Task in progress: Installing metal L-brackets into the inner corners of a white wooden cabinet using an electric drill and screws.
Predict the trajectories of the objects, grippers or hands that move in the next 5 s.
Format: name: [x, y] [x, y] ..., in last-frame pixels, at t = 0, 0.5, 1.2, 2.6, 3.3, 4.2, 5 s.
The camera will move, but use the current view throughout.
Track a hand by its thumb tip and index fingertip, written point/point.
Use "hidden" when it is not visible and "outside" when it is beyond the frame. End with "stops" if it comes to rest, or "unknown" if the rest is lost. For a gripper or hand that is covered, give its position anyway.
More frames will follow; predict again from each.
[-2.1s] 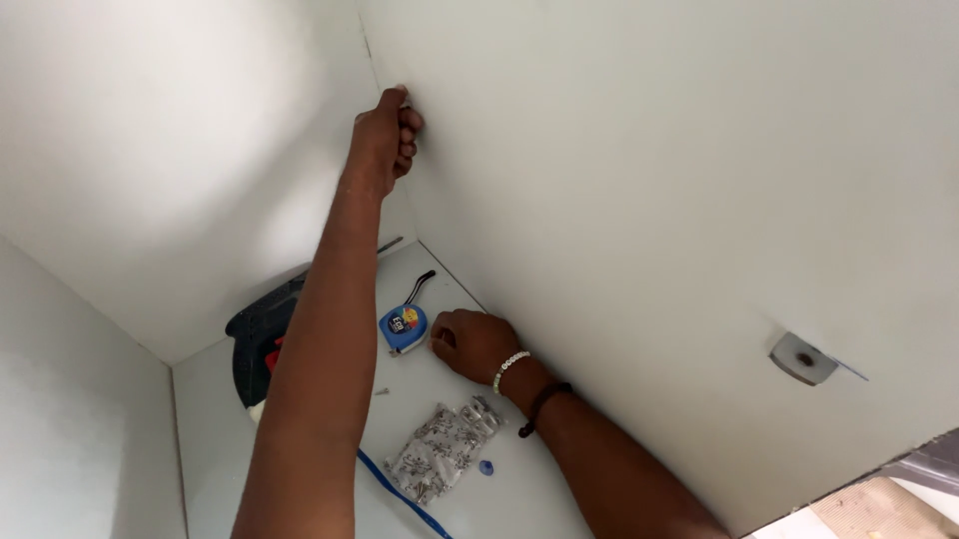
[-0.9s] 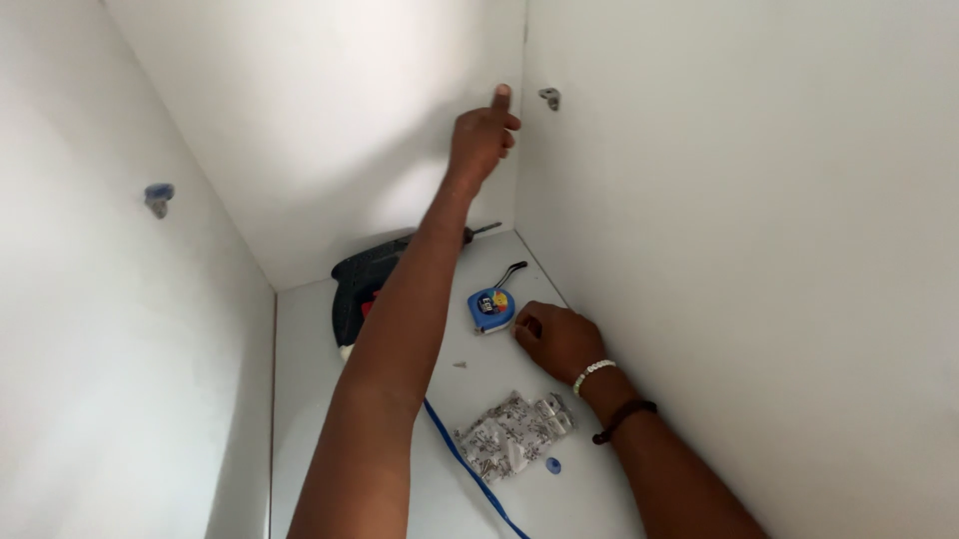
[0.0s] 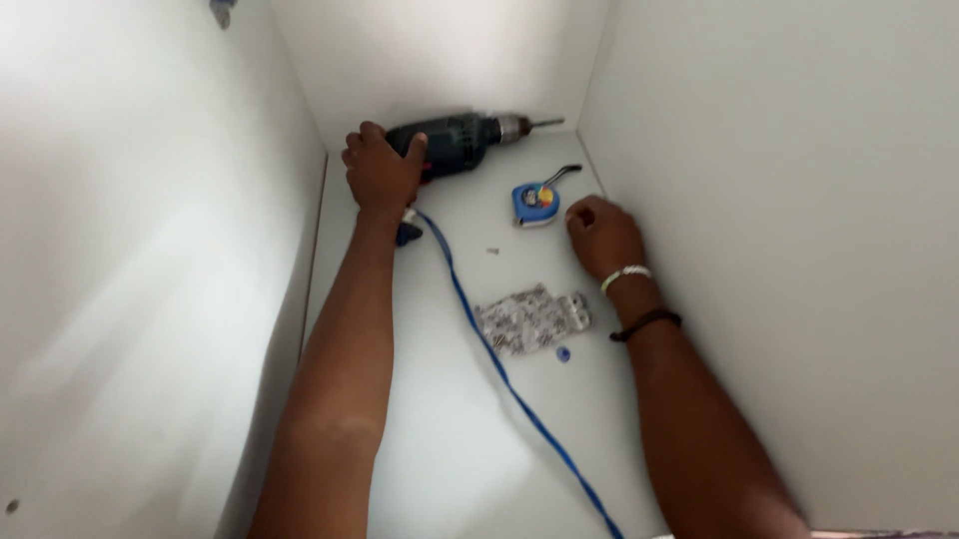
dark electric drill with blue cord: [441, 145] [448, 150] [430, 134] [409, 74] [409, 52] [410, 48] [419, 55]
small metal screw: [493, 250] hidden hidden [581, 40] [606, 22] [598, 10] outside
left hand: [425, 137]/[387, 132] [446, 166]/[403, 190] [416, 155]/[405, 170] [393, 125]/[390, 123] [405, 111]/[387, 91] [405, 107]/[385, 92] [428, 112]/[400, 91]
right hand: [571, 213]/[573, 214] [499, 255]/[503, 247] [563, 85]/[554, 90] [600, 37]/[587, 39] [635, 19]/[615, 22] [621, 13]/[604, 3] [584, 9]/[557, 17]

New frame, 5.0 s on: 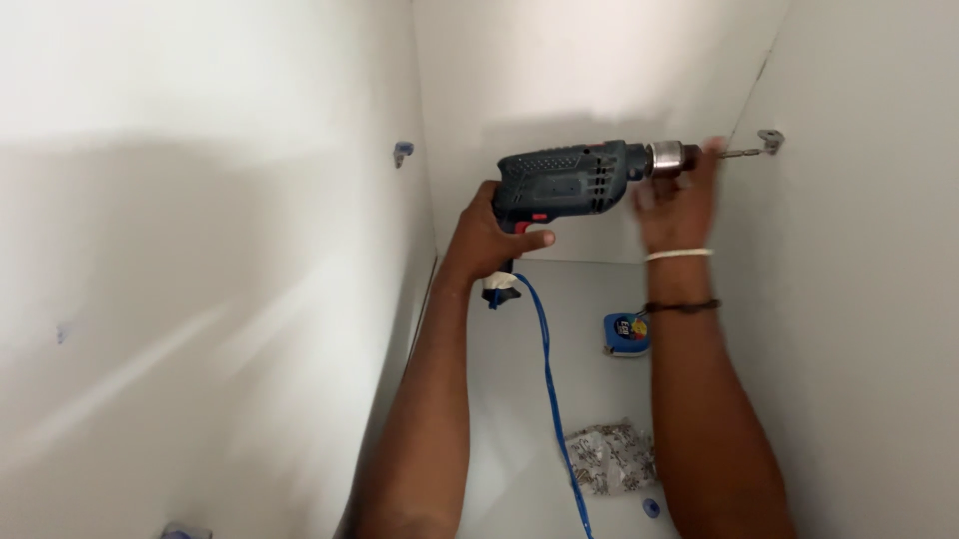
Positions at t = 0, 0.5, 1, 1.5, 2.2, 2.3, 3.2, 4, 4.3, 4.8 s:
dark electric drill with blue cord: [560, 183] [548, 180] [541, 179] [538, 177] [539, 177] [537, 177] [492, 289] [440, 375] stops
blue tape measure: [626, 334] [626, 334] [626, 334] [626, 334] [626, 334] [626, 334] [626, 334] [583, 258] [537, 215] [390, 99]
left hand: [543, 219]/[516, 193] [523, 226]/[506, 183] [526, 225]/[502, 180] [519, 219]/[498, 172] [528, 219]/[501, 177] [530, 222]/[502, 180] [494, 290]/[460, 304] [607, 313]/[586, 231] [564, 263]/[534, 189] unknown
right hand: [717, 145]/[682, 145] [609, 148]/[593, 142] [606, 142]/[591, 139] [607, 143]/[590, 138] [608, 133]/[593, 131] [606, 133]/[589, 134] [522, 278]/[539, 291] [613, 218]/[585, 234] [574, 193]/[532, 209] [442, 276]/[449, 273]

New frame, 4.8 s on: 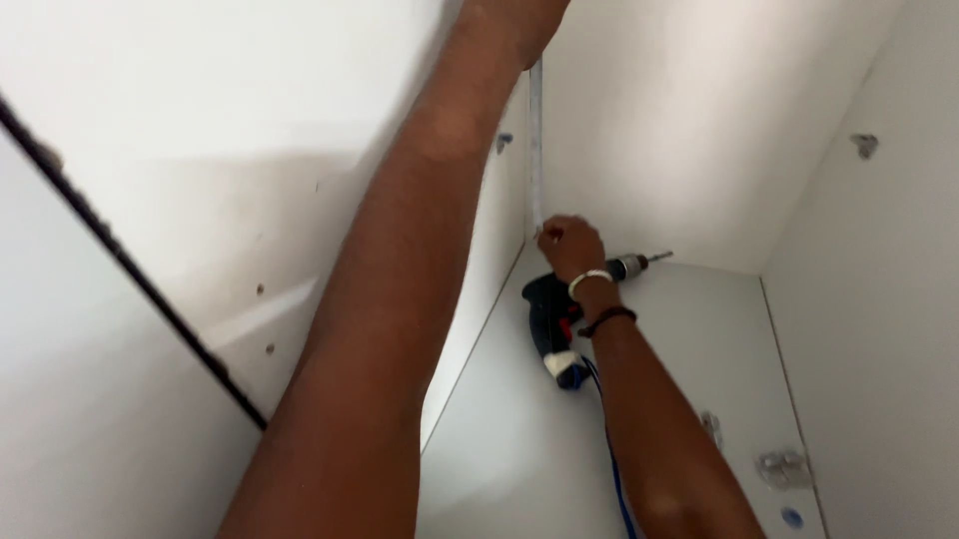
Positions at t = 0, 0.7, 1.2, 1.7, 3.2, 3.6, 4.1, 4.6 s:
blue tape measure: [535, 67] [520, 98] [507, 125] [514, 130] [878, 143] [847, 158] [894, 47] [824, 152]
right hand: [539, 234]/[544, 234] [513, 272]/[529, 272] [518, 278]/[528, 270] [519, 282]/[528, 271] [714, 282]/[724, 294] stops

